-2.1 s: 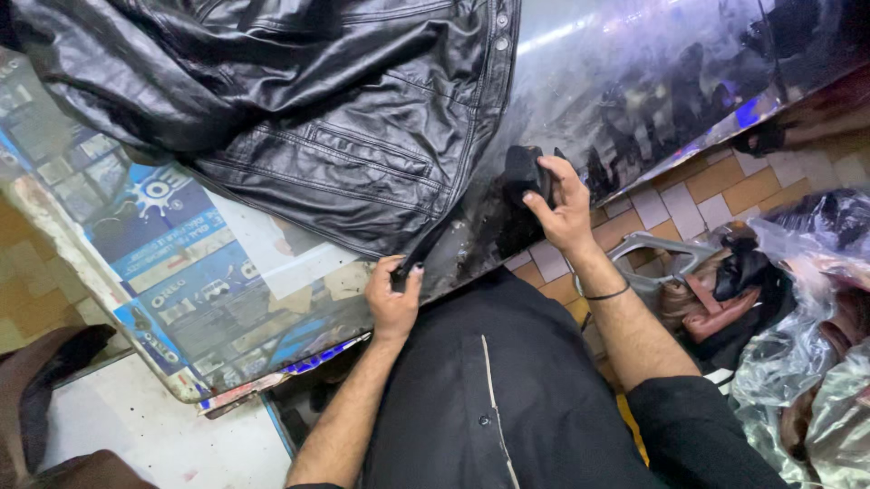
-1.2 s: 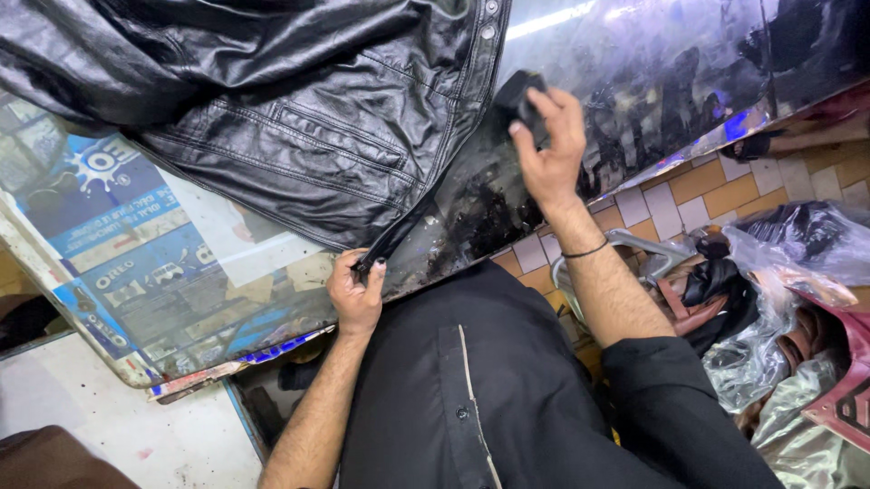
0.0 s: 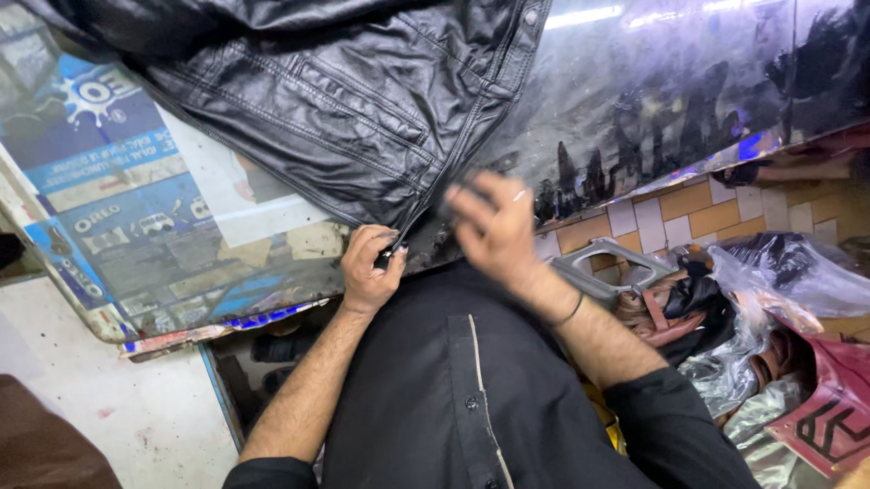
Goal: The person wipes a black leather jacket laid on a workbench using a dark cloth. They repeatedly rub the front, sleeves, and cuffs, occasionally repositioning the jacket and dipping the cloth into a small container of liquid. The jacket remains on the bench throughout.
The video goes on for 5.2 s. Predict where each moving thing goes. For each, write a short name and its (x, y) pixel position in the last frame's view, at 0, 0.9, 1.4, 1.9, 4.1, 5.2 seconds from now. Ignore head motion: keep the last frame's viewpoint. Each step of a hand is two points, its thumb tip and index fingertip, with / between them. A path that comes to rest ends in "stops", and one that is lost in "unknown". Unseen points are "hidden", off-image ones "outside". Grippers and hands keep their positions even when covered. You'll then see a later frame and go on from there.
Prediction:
black leather jacket: (333, 68) (358, 103) (359, 116) (335, 99) (373, 41) outside
black sponge-like wiping cloth: (462, 200) (427, 252) (455, 224) (442, 228) (745, 77) hidden
left hand: (401, 245)/(391, 237) (404, 253)/(394, 240) (402, 252)/(390, 246) (400, 251)/(390, 244) (433, 264)/(425, 250) (285, 176)/(230, 160)
right hand: (464, 219)/(453, 195) (434, 267)/(419, 243) (444, 244)/(442, 213) (443, 245)/(431, 222) (683, 108)/(728, 72) (517, 128)/(528, 101)

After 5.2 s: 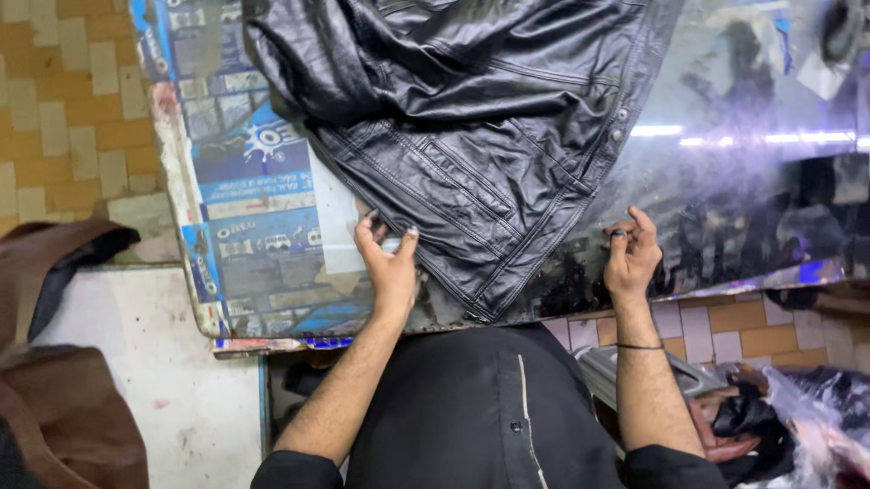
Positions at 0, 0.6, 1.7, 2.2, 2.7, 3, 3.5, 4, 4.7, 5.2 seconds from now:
black leather jacket: (462, 95) (457, 112) (503, 115) (511, 120) (500, 111) (481, 102) (455, 90) (454, 82) (466, 88) (470, 87)
black sponge-like wiping cloth: hidden hidden hidden hidden (698, 173) (420, 194) (416, 188) (414, 183) stops
left hand: (417, 232)/(378, 211) (349, 253)/(321, 228) (400, 219)/(379, 192) (408, 215)/(408, 198) (396, 210)/(379, 198) (398, 209)/(373, 196) (402, 206)/(372, 191) (405, 206)/(375, 192) (406, 208)/(379, 195) (403, 211)/(384, 197)
right hand: (620, 230)/(633, 209) (550, 263)/(565, 237) (500, 199)/(459, 194) unknown

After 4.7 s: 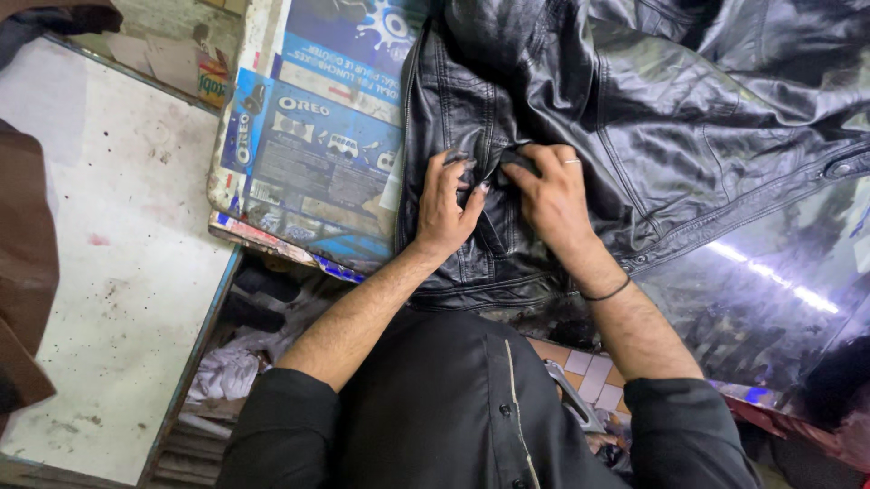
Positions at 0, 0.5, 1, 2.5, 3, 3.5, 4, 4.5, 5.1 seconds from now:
black leather jacket: (632, 115) (636, 117) (623, 120) (604, 142) (598, 144) (600, 143) (620, 148) (605, 163) (587, 176)
black sponge-like wiping cloth: (517, 168) (515, 168) (541, 205) (526, 234) (514, 261) (535, 239) (509, 191) (534, 226) (527, 217)
left hand: (484, 185)/(469, 158) (481, 187)/(476, 163) (485, 206)/(486, 172) (475, 240)/(478, 220) (475, 237)/(475, 218) (479, 235)/(476, 213) (478, 230)/(463, 201) (467, 236)/(454, 195) (463, 240)/(428, 180)
right hand: (525, 186)/(505, 165) (526, 205)/(506, 188) (541, 220)/(532, 193) (537, 261)/(516, 242) (530, 275)/(511, 259) (548, 266)/(526, 249) (514, 209)/(505, 197) (529, 239)/(546, 222) (520, 237)/(526, 219)

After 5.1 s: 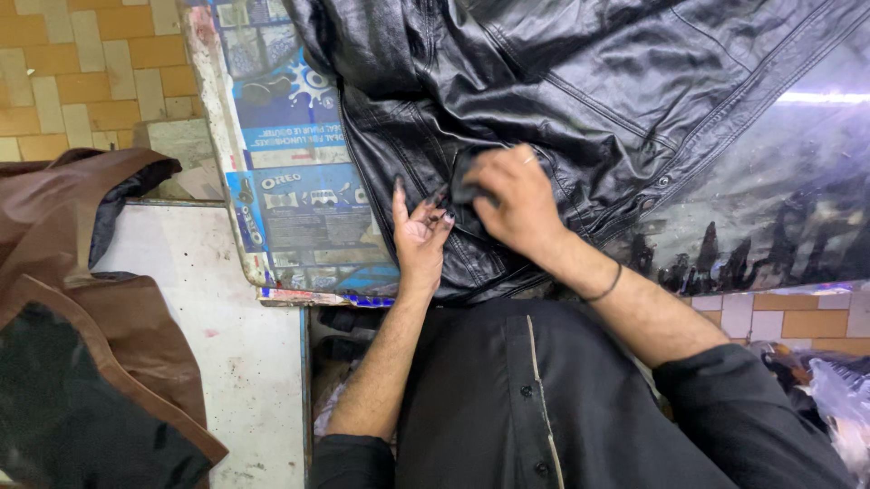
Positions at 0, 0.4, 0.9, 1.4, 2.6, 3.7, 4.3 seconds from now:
black leather jacket: (551, 95) (549, 100) (550, 107) (541, 102) (496, 51) outside outside
black sponge-like wiping cloth: (470, 177) (469, 223) (513, 228) (485, 238) (681, 212) outside outside
left hand: (451, 220)/(399, 180) (450, 223)/(406, 184) (452, 223)/(421, 188) (450, 220)/(422, 188) (402, 233)/(363, 194) (742, 136)/(761, 92) (722, 159)/(754, 129)
right hand: (478, 198)/(465, 180) (491, 228)/(470, 220) (527, 246)/(496, 240) (495, 248)/(482, 234) (685, 218)/(711, 200) outside outside

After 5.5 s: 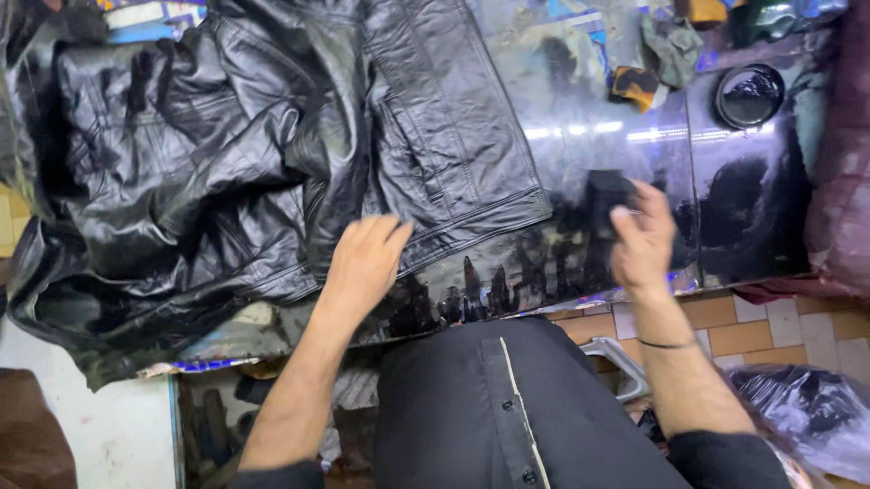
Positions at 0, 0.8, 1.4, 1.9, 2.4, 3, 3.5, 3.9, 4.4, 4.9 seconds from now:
black leather jacket: (258, 170) (227, 178) (208, 187) (216, 199) (218, 201) (221, 203) (217, 199) (220, 196) (220, 197) (211, 200)
black sponge-like wiping cloth: (609, 206) (522, 180) (506, 191) (455, 194) (398, 184) (390, 129) (393, 131) (395, 137) (399, 178) (385, 137)
left hand: (395, 249)/(407, 227) (410, 187)/(411, 159) (412, 207)/(412, 164) (392, 135)/(392, 136) (380, 144)/(402, 125) (381, 148)/(397, 104) (378, 152)/(392, 76) (380, 156)/(391, 76) (371, 145)/(390, 81) (367, 193)/(347, 121)
right hand: (615, 209)/(628, 180) (544, 181)/(542, 157) (528, 194)/(515, 171) (478, 205)/(481, 172) (396, 186)/(407, 160) (383, 133)/(393, 129) (385, 130)/(390, 119) (391, 139)/(389, 123) (399, 184)/(403, 160) (397, 153)/(379, 141)

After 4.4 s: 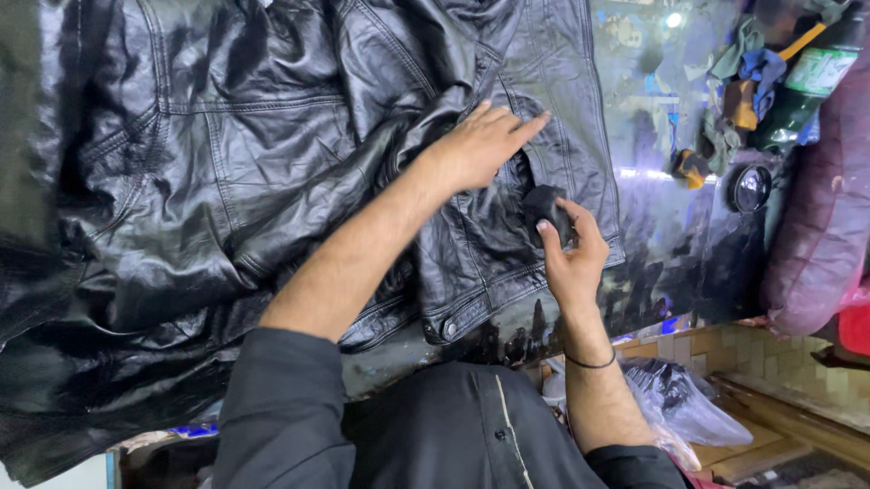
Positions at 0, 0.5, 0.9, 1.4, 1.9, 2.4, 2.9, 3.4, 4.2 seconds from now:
black leather jacket: (279, 183) (285, 192) (287, 195) (285, 194) (295, 199) (288, 198) (286, 206) stops
black sponge-like wiping cloth: (548, 213) (523, 163) (531, 191) (590, 223) (577, 263) (527, 227) (537, 224) (568, 221) (529, 262)
left hand: (485, 161)/(544, 108) (483, 215)/(502, 141) (486, 221)/(505, 147) (492, 212)/(505, 188) (506, 204)/(526, 187) (500, 238)/(544, 182) (500, 243)/(543, 179) (508, 256)/(513, 235) (499, 256)/(509, 246)
right hand: (544, 219)/(559, 197) (532, 182)/(517, 166) (542, 210)/(526, 201) (587, 238)/(598, 212) (584, 275)/(599, 250) (539, 242)/(525, 228) (546, 236)/(530, 231) (568, 237)/(554, 218) (544, 275)/(525, 261)

